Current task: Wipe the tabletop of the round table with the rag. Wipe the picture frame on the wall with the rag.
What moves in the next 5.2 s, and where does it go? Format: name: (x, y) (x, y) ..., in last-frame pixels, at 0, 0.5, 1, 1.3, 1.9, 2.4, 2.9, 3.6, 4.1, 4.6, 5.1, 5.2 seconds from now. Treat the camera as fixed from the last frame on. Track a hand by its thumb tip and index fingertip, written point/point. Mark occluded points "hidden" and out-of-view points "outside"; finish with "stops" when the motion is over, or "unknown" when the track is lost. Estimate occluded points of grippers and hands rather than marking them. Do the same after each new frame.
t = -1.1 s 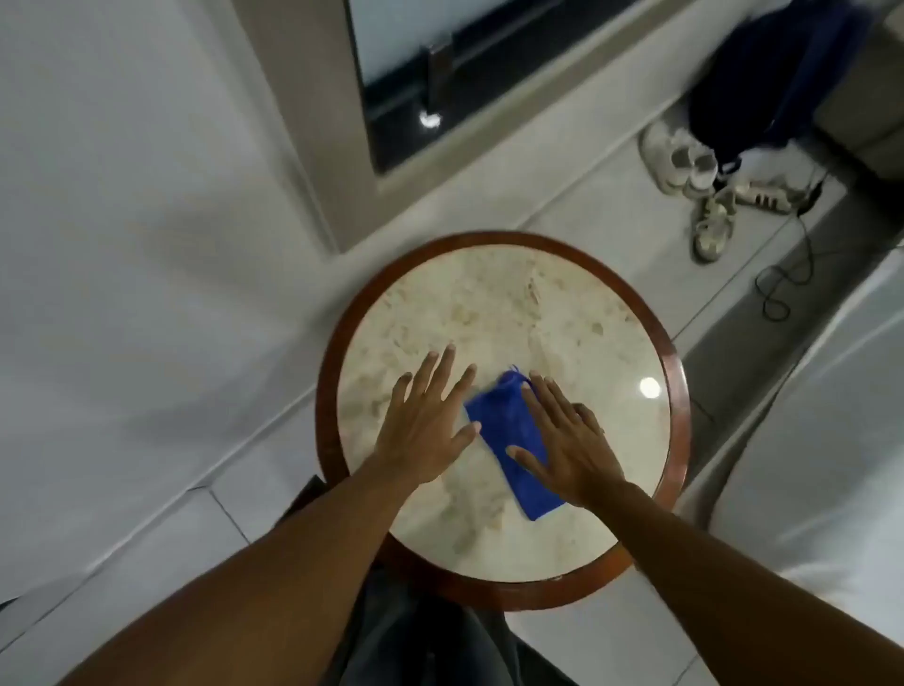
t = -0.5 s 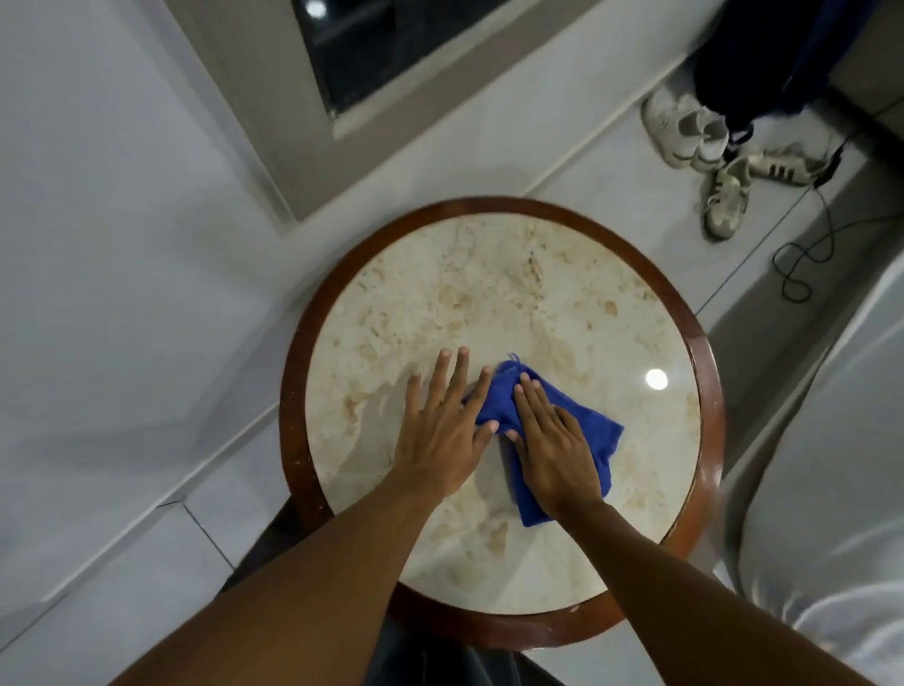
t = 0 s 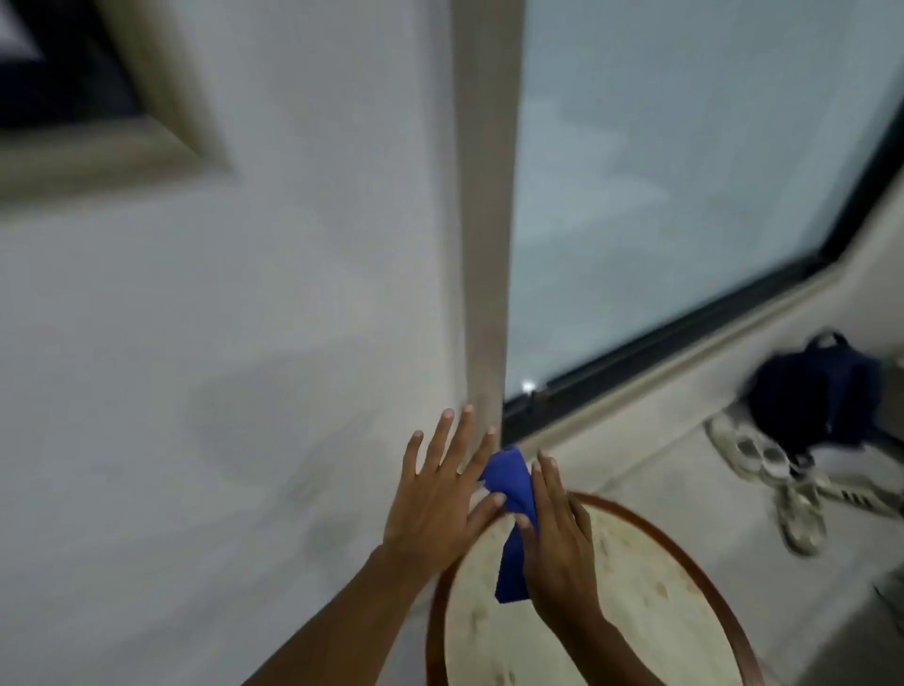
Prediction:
blue rag: (516, 521) outside outside outside outside outside outside outside outside outside outside outside
left hand: (496, 481)/(477, 416) outside outside outside outside outside outside outside outside outside outside outside
right hand: (517, 502)/(531, 450) outside outside outside outside outside outside outside outside outside unknown

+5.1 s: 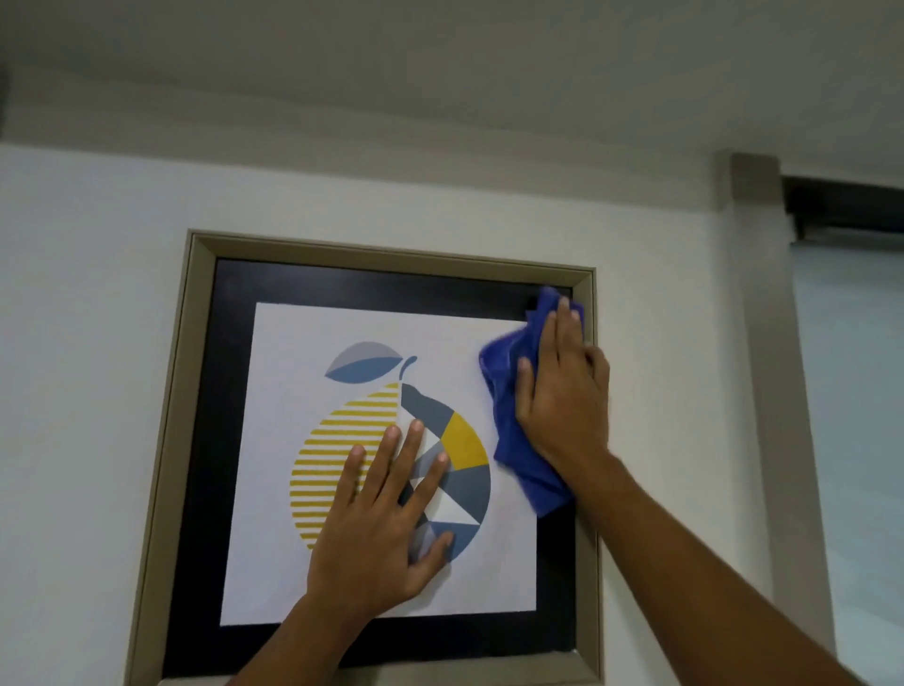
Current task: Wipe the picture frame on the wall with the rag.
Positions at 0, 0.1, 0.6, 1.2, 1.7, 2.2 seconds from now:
blue rag: (531, 400) (530, 375) (534, 587) (534, 600) outside outside
left hand: (450, 528)/(438, 449) (450, 526)/(436, 449) (451, 529)/(438, 448) (449, 528)/(437, 449) outside/(591, 622) outside
right hand: (528, 357)/(559, 310) (524, 333)/(554, 289) (527, 532)/(552, 482) (510, 568)/(557, 505) outside/(646, 643) outside

